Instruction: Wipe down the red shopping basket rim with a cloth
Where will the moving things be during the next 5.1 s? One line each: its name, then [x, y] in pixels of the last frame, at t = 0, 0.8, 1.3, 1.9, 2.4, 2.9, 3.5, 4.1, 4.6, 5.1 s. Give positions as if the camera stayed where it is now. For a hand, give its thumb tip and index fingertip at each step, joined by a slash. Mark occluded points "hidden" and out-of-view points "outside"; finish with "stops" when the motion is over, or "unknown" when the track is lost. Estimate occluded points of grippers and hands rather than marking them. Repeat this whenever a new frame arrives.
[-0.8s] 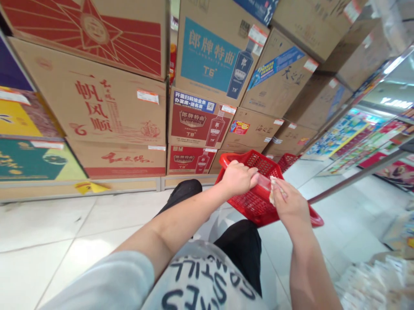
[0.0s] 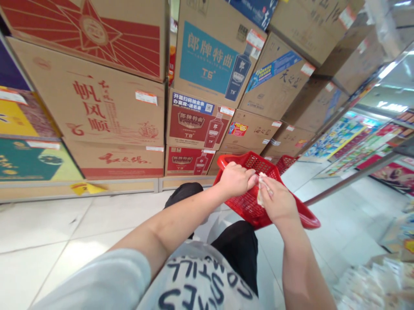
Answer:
red shopping basket cart: [256, 193] [260, 192] [262, 193] [263, 198] [257, 200] [257, 196] stops
crumpled white cloth: [261, 189] [269, 189] [274, 189] [267, 187] [262, 186] [258, 188] [264, 187] [269, 183] [261, 192] [261, 184]
left hand: [255, 178]/[253, 173] [263, 180]/[259, 175] [263, 183]/[261, 176] [262, 183]/[259, 177] [258, 181]/[254, 176] stops
right hand: [264, 184]/[261, 176] [271, 187]/[267, 178] [274, 185]/[268, 179] [268, 184]/[265, 179] [261, 184]/[258, 177] [261, 185]/[258, 175] [265, 182]/[261, 176] [270, 181]/[265, 179] [266, 186]/[261, 180] [264, 182]/[260, 179]

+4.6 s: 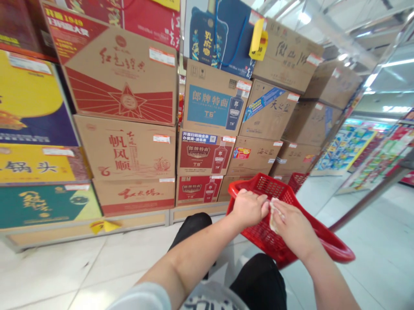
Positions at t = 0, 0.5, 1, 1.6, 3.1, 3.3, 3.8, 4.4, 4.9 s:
red shopping basket cart: [272, 221] [270, 219] [269, 221] [269, 221] [265, 208] [261, 207] [258, 208] [257, 207] [254, 205]
crumpled white cloth: [274, 215] [272, 207] [273, 211] [278, 213] [270, 204] [275, 212] [261, 210] [250, 208] [245, 205]
left hand: [268, 204]/[266, 198] [269, 205]/[265, 199] [269, 206]/[265, 200] [269, 205]/[266, 198] [266, 194]/[268, 190] [259, 191]/[261, 189] [261, 190]/[258, 193] [249, 186]/[251, 191] [244, 183]/[247, 189]
right hand: [277, 208]/[271, 202] [274, 205]/[270, 201] [275, 205]/[271, 201] [278, 206]/[273, 202] [272, 201]/[269, 193] [278, 208]/[274, 204] [264, 210]/[263, 212] [251, 205]/[253, 211] [245, 202]/[247, 206]

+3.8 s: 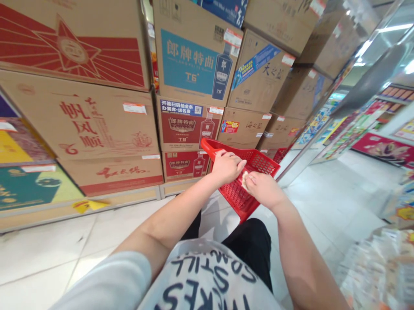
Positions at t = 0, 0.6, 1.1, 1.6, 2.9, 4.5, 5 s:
red shopping basket cart: [243, 178] [242, 178] [239, 176] [239, 176] [245, 169] hidden [243, 171]
crumpled white cloth: [245, 180] [235, 179] [230, 176] [226, 180] [224, 174] [234, 161] [240, 159]
left hand: [247, 162]/[243, 165] [234, 158]/[236, 164] [230, 156]/[233, 162] stops
right hand: [248, 180]/[247, 182] [236, 176]/[238, 182] [231, 174]/[233, 177] [226, 174]/[232, 180] [228, 179]/[229, 170] [230, 162]/[234, 163] unknown

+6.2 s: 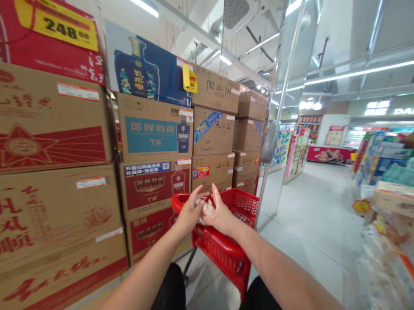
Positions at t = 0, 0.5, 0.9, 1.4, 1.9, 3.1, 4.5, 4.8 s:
red shopping basket cart: [223, 226] [224, 223] [228, 220] [228, 219] [223, 219] [225, 222] [229, 220] [239, 218]
crumpled white cloth: [206, 209] [201, 203] [210, 201] [207, 201] [210, 205] [206, 203] [215, 208] [232, 209]
left hand: [201, 200]/[201, 186] [206, 209]/[208, 200] [214, 210]/[217, 202] [212, 201]/[214, 200] [213, 207]/[215, 205] [209, 205]/[209, 204] [217, 205]/[215, 202] [235, 207]/[232, 206]
right hand: [202, 217]/[215, 186] [210, 241]/[209, 216] [222, 224]/[224, 207] [219, 225]/[223, 209] [220, 229]/[223, 212] [221, 215]/[221, 205] [235, 214]/[239, 203] [263, 210]/[263, 207]

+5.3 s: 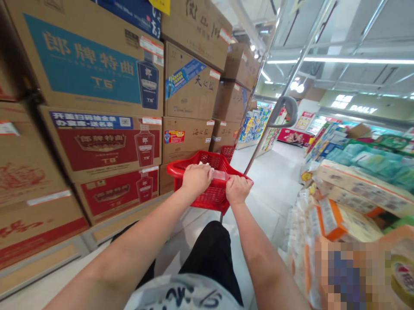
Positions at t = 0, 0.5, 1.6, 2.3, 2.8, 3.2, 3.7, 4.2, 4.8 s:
crumpled white cloth: [208, 171] [208, 169] [205, 171] [196, 172] [184, 170] [200, 173] [205, 175] stops
left hand: [215, 173]/[214, 171] [213, 177]/[216, 171] [206, 172]/[205, 167] [197, 175]/[196, 169] [190, 177]/[190, 168] [203, 169]/[196, 173] [208, 175]/[203, 175] stops
right hand: [232, 178]/[230, 179] [228, 178]/[227, 178] [232, 178]/[230, 179] [233, 179]/[232, 178] [234, 179]/[233, 179] [236, 179]/[235, 179] [240, 179]/[238, 179] [238, 179]/[236, 179] [233, 177]/[233, 172]

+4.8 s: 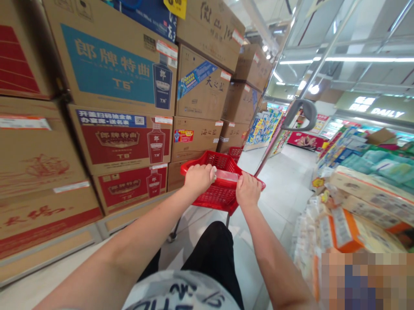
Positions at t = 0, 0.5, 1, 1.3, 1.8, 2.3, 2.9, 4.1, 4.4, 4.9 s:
crumpled white cloth: [213, 173] [217, 172] [216, 175] [215, 171] [211, 173] [210, 176] [216, 176] [210, 176] [204, 176] [210, 175]
left hand: [214, 172]/[209, 172] [217, 177]/[219, 163] [218, 184]/[224, 172] [215, 184]/[224, 175] [209, 177]/[214, 167] [205, 182]/[212, 171] [212, 181]/[213, 164] [204, 184]/[210, 174] [203, 184]/[208, 174] [203, 188]/[210, 178]
right hand: [239, 179]/[240, 174] [223, 184]/[227, 174] [224, 184]/[227, 173] [224, 184]/[227, 173] [223, 184]/[225, 174] stops

